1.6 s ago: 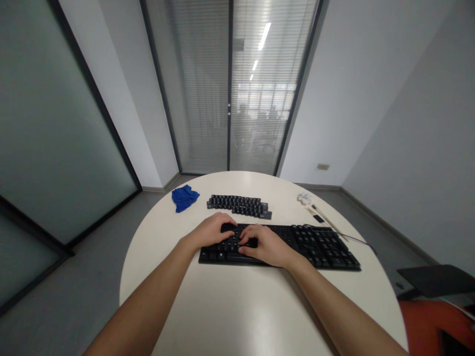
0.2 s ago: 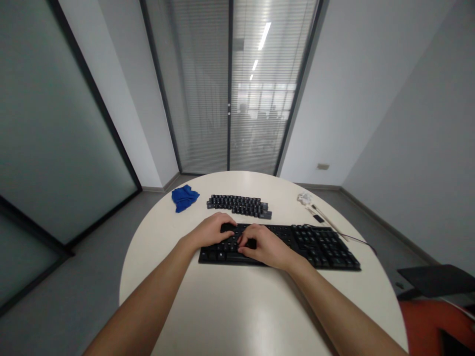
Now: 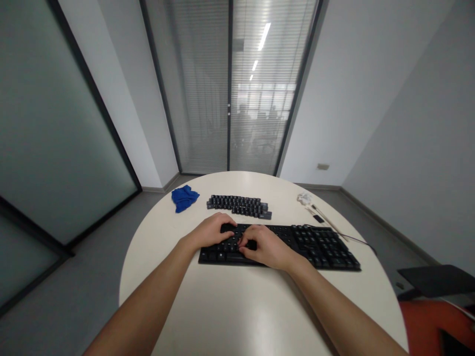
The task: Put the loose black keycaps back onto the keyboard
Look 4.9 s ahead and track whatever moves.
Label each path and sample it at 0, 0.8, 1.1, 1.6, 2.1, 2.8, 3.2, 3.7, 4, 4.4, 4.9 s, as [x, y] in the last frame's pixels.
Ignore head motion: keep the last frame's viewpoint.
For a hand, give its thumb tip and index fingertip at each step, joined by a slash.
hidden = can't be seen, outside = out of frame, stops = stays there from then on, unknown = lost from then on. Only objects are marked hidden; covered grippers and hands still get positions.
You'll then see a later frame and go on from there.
black keycap: [235, 211] [235, 211] [235, 211] [235, 211] [233, 210] [213, 214] [212, 214] [236, 223] [239, 226] [243, 232] [244, 240]
left hand: [231, 233]/[236, 227] [236, 232]/[238, 228] [235, 232]/[238, 228] [235, 226]/[238, 215] [239, 227]/[237, 219] [216, 216]/[217, 218] [214, 215]/[215, 213] [240, 229]/[239, 219] [241, 232]/[240, 219] [242, 232]/[243, 221] [238, 236]/[243, 229]
right hand: [242, 249]/[240, 250] [242, 262]/[238, 255] [246, 264]/[238, 255] [245, 261]/[239, 257] [245, 261]/[237, 256] [243, 260]/[236, 250] [241, 256]/[236, 252] [246, 234]/[241, 225] [245, 234]/[240, 230] [247, 236]/[240, 232] [246, 247]/[244, 243]

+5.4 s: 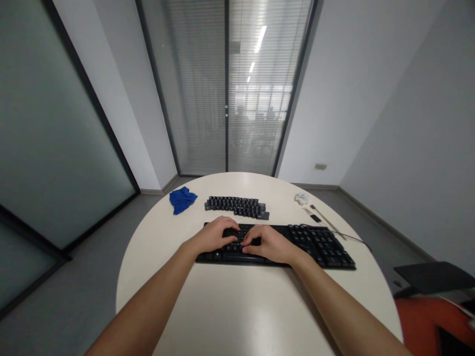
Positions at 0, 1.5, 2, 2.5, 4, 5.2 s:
black keycap: [236, 212] [236, 212] [236, 212] [236, 212] [236, 212] [248, 231]
left hand: [236, 239]/[240, 232] [235, 237]/[241, 232] [234, 236]/[239, 231] [234, 235]/[238, 231] [231, 217]/[234, 215] [247, 238]/[246, 224]
right hand: [243, 250]/[242, 248] [247, 262]/[240, 253] [247, 259]/[245, 257] [244, 254]/[242, 254] [259, 242]/[257, 239] [250, 239]/[250, 239]

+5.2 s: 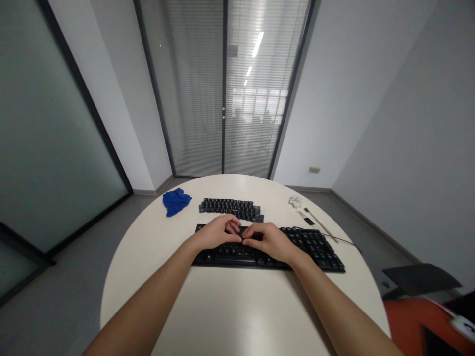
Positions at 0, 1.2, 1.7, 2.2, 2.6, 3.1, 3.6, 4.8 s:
black keycap: [242, 234] [240, 249] [240, 249] [240, 251] [240, 251] hidden hidden [235, 251]
black keycap: [236, 215] [236, 215] [236, 215] [236, 215] [236, 215] [236, 215] [236, 215] [242, 244]
left hand: [241, 241]/[240, 227] [237, 246]/[240, 238] [238, 249]/[238, 240] [239, 250]/[236, 241] [238, 252]/[234, 243] [235, 253]/[231, 242] stops
right hand: [244, 242]/[244, 242] [243, 254]/[241, 253] [244, 252]/[244, 245] [244, 252]/[242, 241] [244, 253]/[242, 242] [242, 243]/[238, 240] [240, 219]/[236, 215] [244, 246]/[241, 245]

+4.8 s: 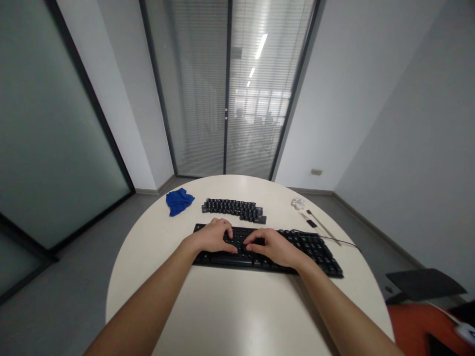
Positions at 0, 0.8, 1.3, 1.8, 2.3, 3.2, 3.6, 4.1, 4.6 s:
black keycap: [242, 218] [242, 218] [242, 218] [242, 218] [242, 218] [242, 218] [241, 216] [249, 227] [251, 250]
left hand: [236, 254]/[230, 241] [236, 254]/[231, 240] [241, 247]/[231, 240] [245, 252]/[232, 239] stops
right hand: [248, 247]/[244, 246] [246, 254]/[242, 253] [247, 251]/[243, 246] [245, 252]/[243, 245] [246, 256]/[243, 249] [253, 226]/[249, 224] [243, 221]/[240, 219] [251, 229]/[248, 227] [252, 254]/[250, 251]

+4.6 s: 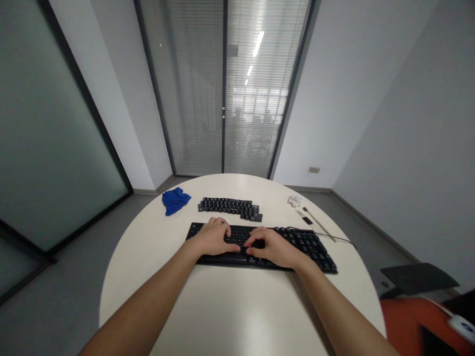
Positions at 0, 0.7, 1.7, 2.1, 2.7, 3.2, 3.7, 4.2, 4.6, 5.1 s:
black keycap: [243, 217] [243, 217] [243, 217] [243, 217] [241, 216] [239, 216] [251, 247] stops
left hand: [238, 251]/[228, 238] [248, 243]/[229, 240] [249, 248]/[231, 236] stops
right hand: [247, 251]/[244, 248] [249, 246]/[248, 240] [252, 233]/[247, 228] [251, 228]/[246, 221] [244, 219]/[240, 215] [243, 218]/[238, 217] [255, 250]/[251, 248] [254, 252]/[249, 247] [252, 252]/[247, 244] [254, 254]/[246, 243]

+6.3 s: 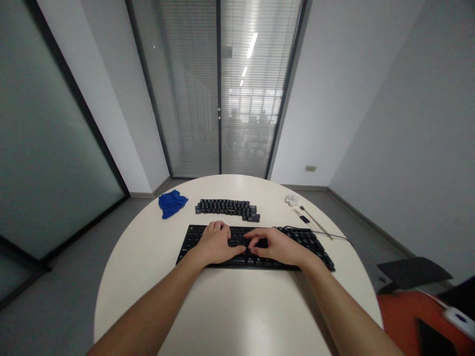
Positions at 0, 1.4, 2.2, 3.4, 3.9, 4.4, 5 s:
black keycap: [244, 218] [243, 216] [243, 221] [255, 251] stops
left hand: [245, 248]/[229, 242] [251, 251]/[235, 237] [251, 251]/[235, 237] [251, 251]/[234, 240] [251, 251]/[234, 241] [250, 251]/[234, 240] [253, 244]/[234, 229]
right hand: [254, 251]/[243, 238] [246, 225]/[242, 224] [246, 227]/[240, 226] [256, 256]/[257, 254] [261, 254]/[257, 255] [263, 243]/[260, 245] [261, 245]/[257, 230]

